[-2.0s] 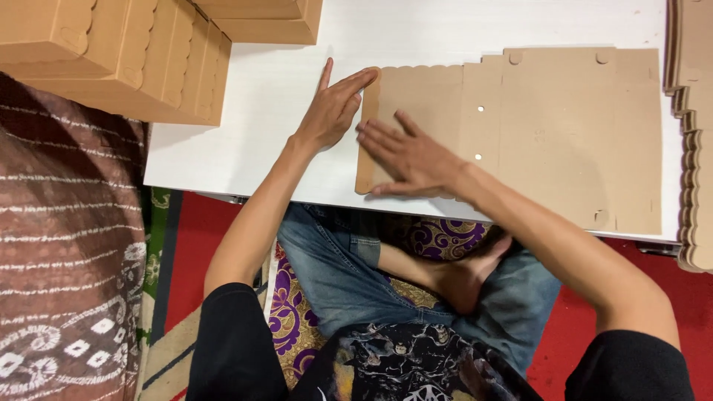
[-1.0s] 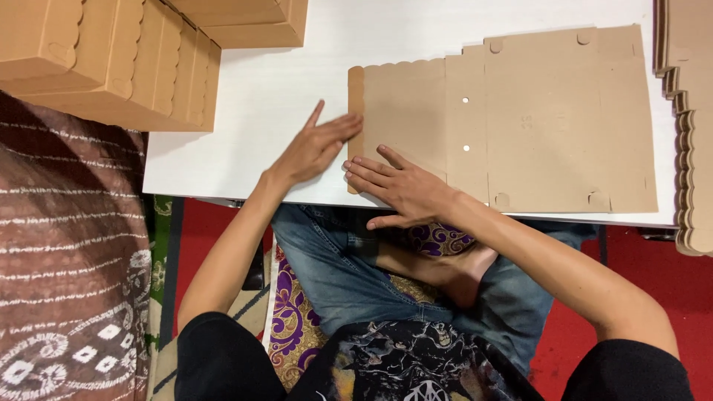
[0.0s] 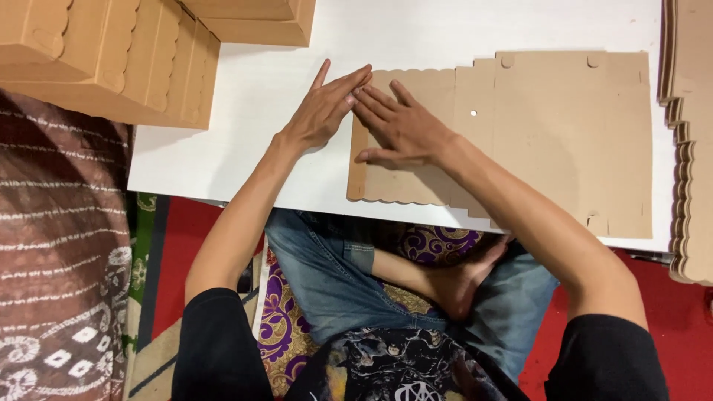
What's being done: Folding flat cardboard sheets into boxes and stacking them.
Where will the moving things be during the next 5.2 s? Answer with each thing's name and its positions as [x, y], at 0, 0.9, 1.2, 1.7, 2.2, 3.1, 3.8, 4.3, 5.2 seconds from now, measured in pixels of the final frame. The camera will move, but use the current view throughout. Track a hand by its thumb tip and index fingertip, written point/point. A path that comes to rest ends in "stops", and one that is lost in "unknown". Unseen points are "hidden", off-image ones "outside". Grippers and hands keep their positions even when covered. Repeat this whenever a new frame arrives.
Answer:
flat die-cut cardboard box blank: [501, 140] [509, 145] [508, 142] [504, 142] [506, 142] [513, 144] [509, 146] [514, 145] [505, 104]
left hand: [353, 95]/[370, 68] [351, 171]/[376, 148] [343, 153]/[369, 138] [355, 102]/[372, 80] [352, 97]/[372, 80] [344, 181]/[370, 163] [353, 116]/[377, 94] [346, 187]/[370, 173] [356, 89]/[374, 58]
right hand: [360, 159]/[351, 100] [366, 244]/[351, 185] [366, 244]/[351, 185] [369, 227]/[348, 171] [368, 184]/[350, 126] [364, 255]/[346, 199] [363, 256]/[347, 198] [365, 255]/[347, 199] [369, 191]/[351, 141]

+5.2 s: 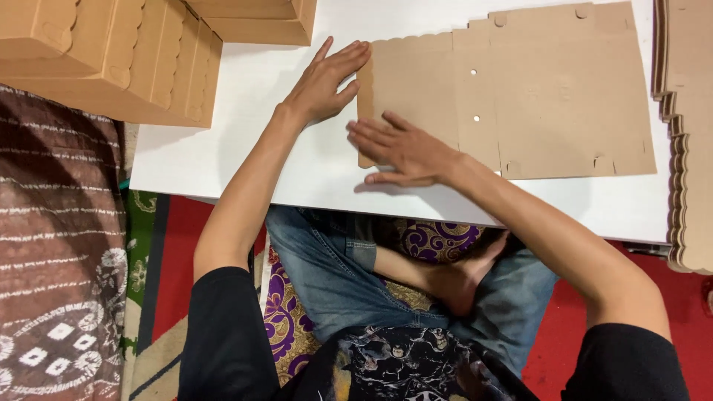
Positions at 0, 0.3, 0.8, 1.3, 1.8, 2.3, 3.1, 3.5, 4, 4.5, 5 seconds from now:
flat die-cut cardboard box blank: [501, 95] [504, 93] [498, 90] [497, 83] [501, 84] [499, 82] [501, 125] [496, 127] [502, 127] [503, 135] [493, 136]
left hand: [353, 83]/[371, 51] [351, 68]/[370, 49] [365, 68]/[363, 36] [367, 93]/[372, 59] [354, 122]/[369, 103] [363, 131]/[354, 129] [389, 194]/[375, 145] [383, 200]/[374, 154] [377, 214]/[375, 154] [398, 222]/[383, 162] [393, 220]/[388, 169]
right hand: [368, 184]/[349, 134] [354, 138]/[350, 86] [360, 230]/[341, 182] [388, 144]/[390, 115] [410, 133]/[414, 134] [416, 127]/[418, 123] [386, 182]/[388, 155] [398, 206]/[416, 165] [373, 225]/[386, 162] [404, 214]/[427, 162] [398, 217]/[408, 166]

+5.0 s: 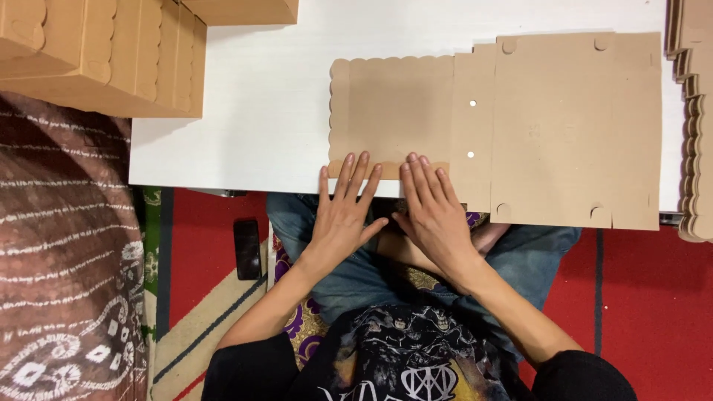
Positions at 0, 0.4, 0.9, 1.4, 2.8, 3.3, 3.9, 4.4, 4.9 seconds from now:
flat die-cut cardboard box blank: [496, 128] [499, 133] [502, 128] [493, 132] [490, 133] [482, 134] [485, 136] stops
left hand: [388, 217]/[382, 165] [375, 217]/[359, 166] [352, 211]/[359, 166] [352, 213]/[357, 167] [370, 208]/[362, 169] [381, 208]/[362, 169] [392, 209]/[389, 173] [355, 207]/[352, 169] [347, 207]/[343, 162]
right hand: [394, 214]/[402, 163] [406, 218]/[423, 164] [371, 218]/[359, 165] [406, 220]/[417, 167] [376, 222]/[366, 165] [407, 224]/[412, 166] [408, 221]/[415, 166] [407, 222]/[415, 165] [352, 221]/[345, 166]

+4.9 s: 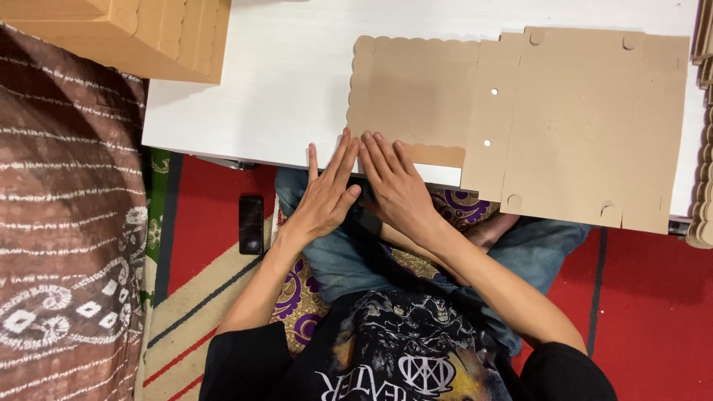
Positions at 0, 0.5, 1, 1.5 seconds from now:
left hand: [361, 185]/[359, 139] [372, 188]/[366, 146] [374, 191]/[366, 149] [365, 187]/[361, 153]
right hand: [364, 200]/[360, 144] [404, 200]/[419, 139] [388, 209]/[401, 151] [376, 200]/[366, 140]

